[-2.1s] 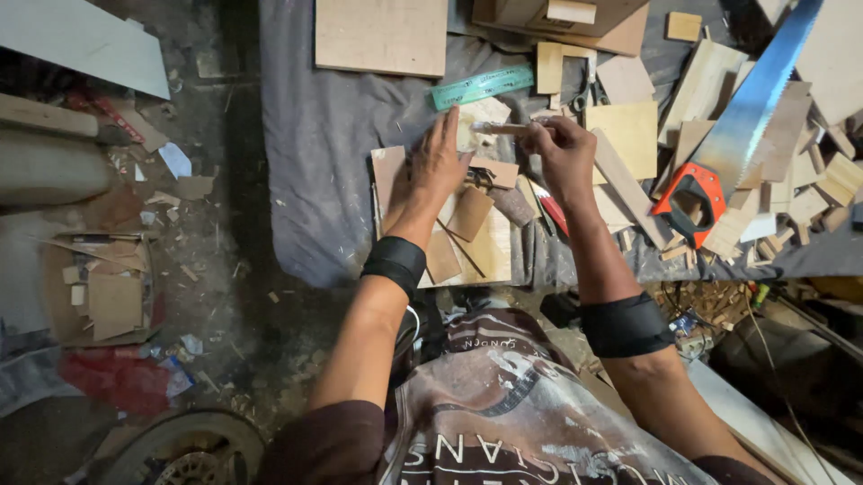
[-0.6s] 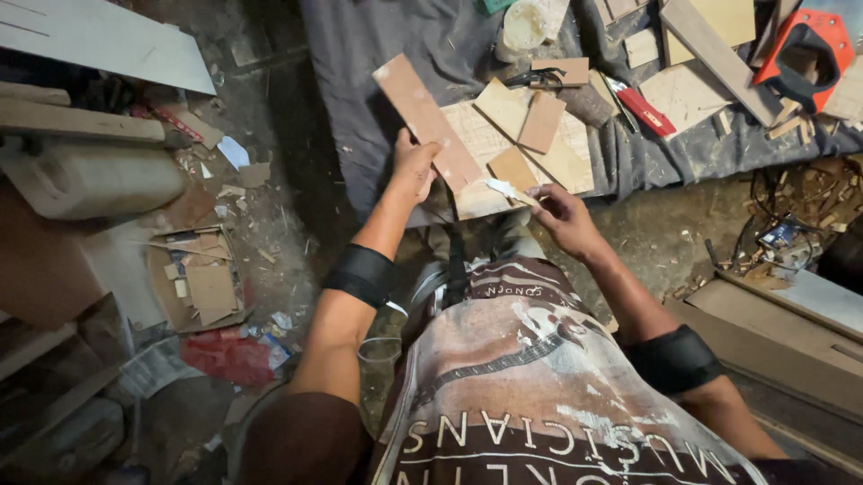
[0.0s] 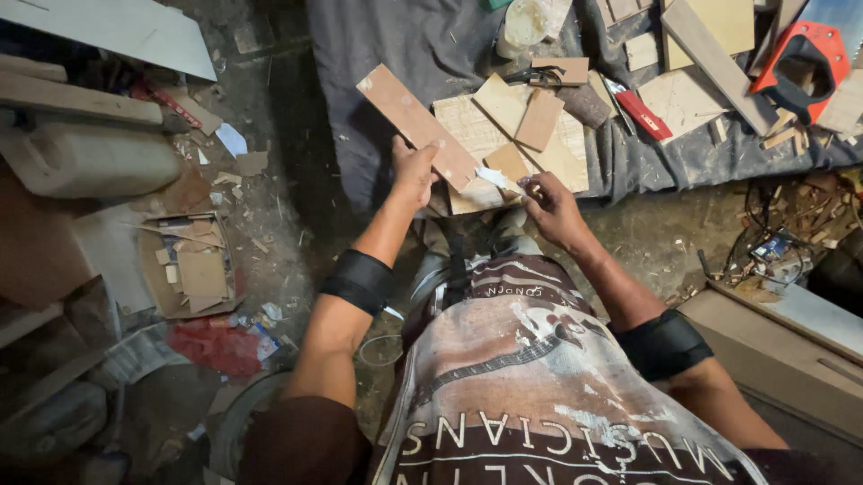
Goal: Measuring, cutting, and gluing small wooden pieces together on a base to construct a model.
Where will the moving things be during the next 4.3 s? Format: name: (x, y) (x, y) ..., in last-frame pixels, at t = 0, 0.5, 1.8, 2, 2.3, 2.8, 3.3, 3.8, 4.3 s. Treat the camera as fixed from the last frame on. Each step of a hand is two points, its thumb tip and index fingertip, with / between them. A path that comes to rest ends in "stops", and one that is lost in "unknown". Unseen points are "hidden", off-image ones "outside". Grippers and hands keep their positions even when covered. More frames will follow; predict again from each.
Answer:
wooden glue applicator stick: (504, 183) (499, 185) (545, 172) (547, 166) (511, 171) (523, 172) (517, 172) (514, 162) (517, 162)
small tan wooden piece: (508, 167) (508, 167) (508, 167) (508, 167) (501, 169) (516, 165) (490, 179) (481, 178) (483, 178)
left hand: (438, 144)/(420, 133) (436, 141)/(418, 130) (438, 151)/(420, 143) (439, 150)/(419, 147) (439, 158)/(421, 158) (448, 155)/(441, 168) (485, 187)/(479, 152) (494, 197)/(489, 155) (495, 200)/(495, 155)
right hand: (523, 199)/(522, 184) (522, 202)/(516, 187) (562, 190)/(562, 180) (555, 191)/(564, 178) (502, 192)/(534, 163) (514, 193)/(548, 159) (502, 208)/(520, 161) (531, 175)/(533, 158) (538, 176)/(536, 167)

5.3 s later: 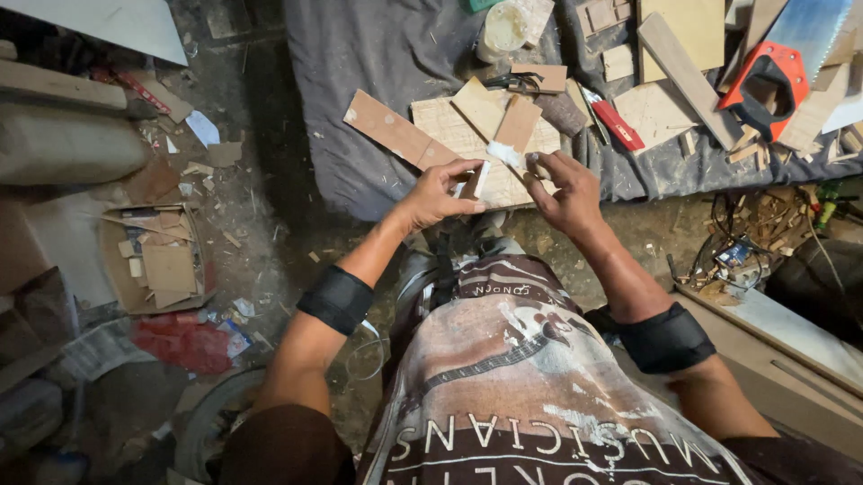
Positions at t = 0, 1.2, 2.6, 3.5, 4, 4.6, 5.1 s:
wooden glue applicator stick: (514, 162) (528, 164) (514, 174) (516, 185) (608, 169) (587, 127) (549, 140)
long pinkish wooden strip: (405, 137) (405, 137) (404, 126) (414, 128) stops
small tan wooden piece: (476, 182) (467, 178) (493, 188) (491, 190) (511, 192) stops
small pinkish-brown wooden piece: (516, 124) (516, 124) (516, 124) (516, 124) (516, 124) (492, 145) (494, 180)
left hand: (480, 209)/(486, 164) (476, 189)/(476, 151) (425, 148)/(410, 150) (417, 143)/(399, 145) (534, 148)/(516, 115) (478, 147)/(503, 149) (486, 193)/(497, 171)
right hand: (527, 178)/(531, 161) (534, 186)/(537, 173) (505, 211)/(519, 181) (509, 211)/(521, 172) (586, 189)/(615, 173) (571, 155)/(581, 133) (536, 162)/(547, 151)

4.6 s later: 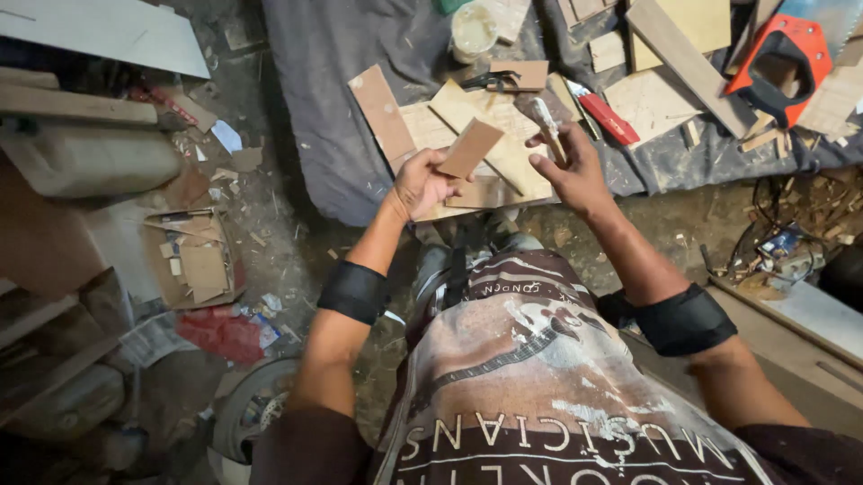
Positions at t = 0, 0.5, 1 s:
wooden glue applicator stick: (549, 131) (513, 145) (559, 152)
small pinkish-brown wooden piece: (469, 148) (474, 183) (509, 178)
left hand: (442, 155)/(469, 155) (451, 200)/(464, 178) (470, 192)/(468, 159)
right hand: (533, 160)/(543, 136) (500, 168)/(514, 155) (536, 178)/(558, 159)

